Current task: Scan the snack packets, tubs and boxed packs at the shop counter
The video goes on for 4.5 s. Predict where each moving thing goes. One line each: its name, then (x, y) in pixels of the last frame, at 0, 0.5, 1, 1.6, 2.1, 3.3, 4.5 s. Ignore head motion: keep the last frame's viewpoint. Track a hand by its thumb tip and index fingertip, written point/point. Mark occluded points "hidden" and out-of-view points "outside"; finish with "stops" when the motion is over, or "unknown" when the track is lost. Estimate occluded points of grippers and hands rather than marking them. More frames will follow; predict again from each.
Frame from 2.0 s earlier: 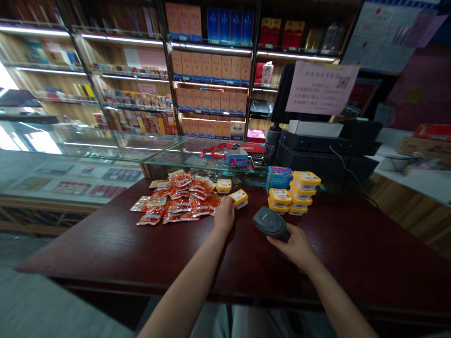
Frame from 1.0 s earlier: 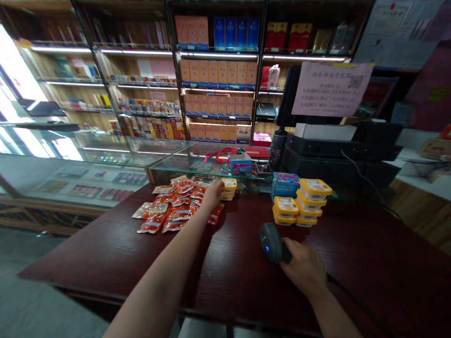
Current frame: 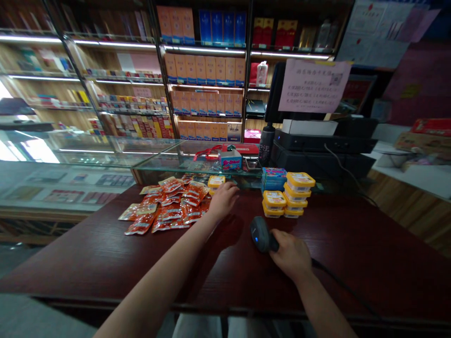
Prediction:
yellow-lidded tub: (274, 199) (274, 198) (239, 204) (236, 204) (238, 204) (216, 175) (216, 177)
yellow-lidded tub: (273, 211) (273, 211) (273, 211) (273, 211) (273, 211) (273, 211) (263, 208)
left hand: (237, 196)/(241, 192) (264, 203)/(271, 200) (230, 210)/(234, 205) (229, 210)/(230, 208) (230, 211)/(233, 206) (209, 180)/(213, 177) (254, 216)/(256, 214)
right hand: (274, 246)/(271, 237) (276, 245)/(273, 238) (275, 249)/(271, 238) (262, 241)/(262, 232) (271, 246)/(268, 235) (273, 251)/(265, 239) (275, 252)/(269, 243)

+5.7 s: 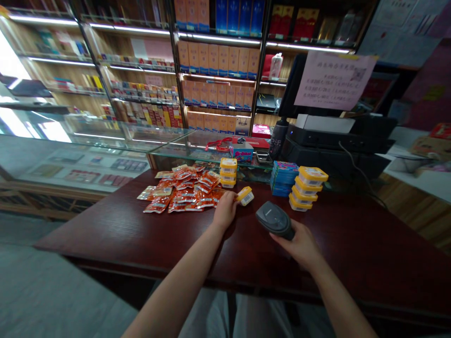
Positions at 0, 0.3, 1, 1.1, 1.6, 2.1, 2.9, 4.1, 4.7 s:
dark grey barcode scanner: (274, 220) (275, 222) (268, 231) (269, 231) (269, 231) (269, 229) (308, 224) (286, 229) (287, 229)
yellow-lidded tub: (245, 195) (245, 196) (233, 153) stops
yellow-lidded tub: (313, 176) (313, 176) (313, 176) (313, 176) (313, 176) (313, 176) (313, 176) (259, 199) (258, 201)
left hand: (238, 201)/(239, 200) (236, 202)/(239, 200) (225, 160)/(228, 159) (225, 157)/(228, 157) (224, 159)/(226, 158) (228, 162)/(231, 158) (298, 182)/(305, 173) (251, 204)/(254, 200) (249, 206)/(253, 201)
right hand: (272, 232)/(272, 223) (282, 234)/(281, 226) (282, 240)/(275, 230) (282, 240)/(274, 231) (283, 241)/(274, 231) (282, 239)/(276, 230) (310, 236)/(315, 235) (283, 244)/(287, 232) (283, 242)/(284, 230)

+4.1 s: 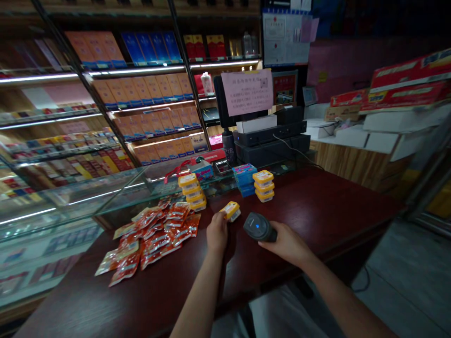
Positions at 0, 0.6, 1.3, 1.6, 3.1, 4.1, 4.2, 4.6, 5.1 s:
dark grey barcode scanner: (259, 227) (260, 227) (262, 224) (262, 224) (270, 228) (259, 226) (259, 226) stops
yellow-lidded tub: (231, 211) (230, 214) (203, 216) stops
yellow-lidded tub: (263, 177) (263, 177) (263, 177) (263, 177) (254, 185) (228, 212) (227, 212) (219, 209) (198, 209)
left hand: (225, 219)/(228, 215) (225, 222)/(227, 216) (204, 222)/(208, 214) (202, 223)/(206, 215) (246, 194)/(248, 188) (222, 220)/(222, 218) (223, 220)/(223, 217) (212, 218)/(213, 213) (193, 221)/(195, 213)
right hand: (262, 242)/(262, 229) (260, 241)/(259, 229) (261, 236)/(261, 228) (263, 235)/(262, 226) (284, 234)/(279, 227) (260, 239)/(256, 229) (261, 239)/(258, 229) (268, 234)/(267, 228) (269, 236)/(265, 229)

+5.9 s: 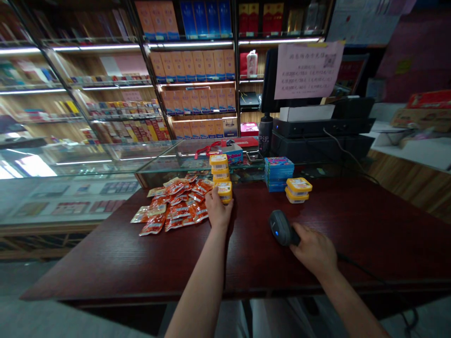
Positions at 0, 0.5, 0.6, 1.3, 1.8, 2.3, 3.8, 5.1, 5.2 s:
dark grey barcode scanner: (283, 229) (283, 228) (282, 228) (294, 229) (294, 229) (292, 225) (280, 224) stops
yellow-lidded tub: (299, 186) (299, 186) (299, 186) (300, 182) (282, 185) (254, 198) (255, 195) (218, 181) (218, 181)
left hand: (230, 200)/(218, 187) (230, 199)/(215, 188) (233, 198)/(219, 186) (292, 192)/(296, 185) (275, 196)/(279, 191) (249, 205)/(250, 205) (248, 204)/(250, 199) (214, 190)/(215, 181) (222, 191)/(225, 183)
right hand: (295, 240)/(292, 231) (295, 241)/(292, 231) (296, 241)/(293, 231) (308, 239)/(304, 231) (309, 240)/(305, 231) (302, 236)/(302, 230) (290, 233)/(286, 222) stops

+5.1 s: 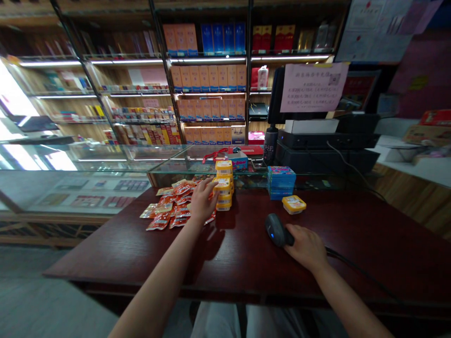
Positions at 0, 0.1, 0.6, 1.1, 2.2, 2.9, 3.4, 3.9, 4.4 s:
yellow-lidded tub: (294, 204) (294, 204) (294, 204) (285, 203) (251, 204) (252, 204) (242, 178) (222, 174) (221, 173)
left hand: (218, 193)/(220, 184) (225, 194)/(229, 187) (281, 205)/(291, 202) (279, 208)/(281, 205) (244, 211)/(245, 209) (244, 211)/(245, 209) (230, 187)/(234, 183) (212, 181)/(216, 177) (224, 184)/(227, 178)
right hand: (287, 240)/(285, 231) (288, 240)/(285, 230) (295, 238)/(295, 231) (295, 236)/(295, 230) (278, 236)/(279, 226) (291, 237)/(289, 229) stops

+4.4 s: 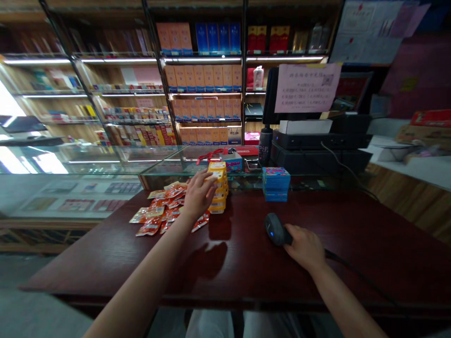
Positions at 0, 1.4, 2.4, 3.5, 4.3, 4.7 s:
dark grey barcode scanner: (277, 230) (280, 227) (282, 212) (285, 226) stops
flat blue and pink box: (276, 172) (262, 174) (247, 196) (247, 203) (239, 190) (239, 190)
left hand: (216, 187)/(220, 181) (256, 182)/(256, 182) (252, 203)/(244, 199) (257, 216)/(253, 211) (259, 195)/(259, 185) (281, 182)/(288, 177)
right hand: (289, 241)/(284, 231) (292, 238)/(289, 229) (279, 224)/(279, 217) (296, 235)/(292, 226) stops

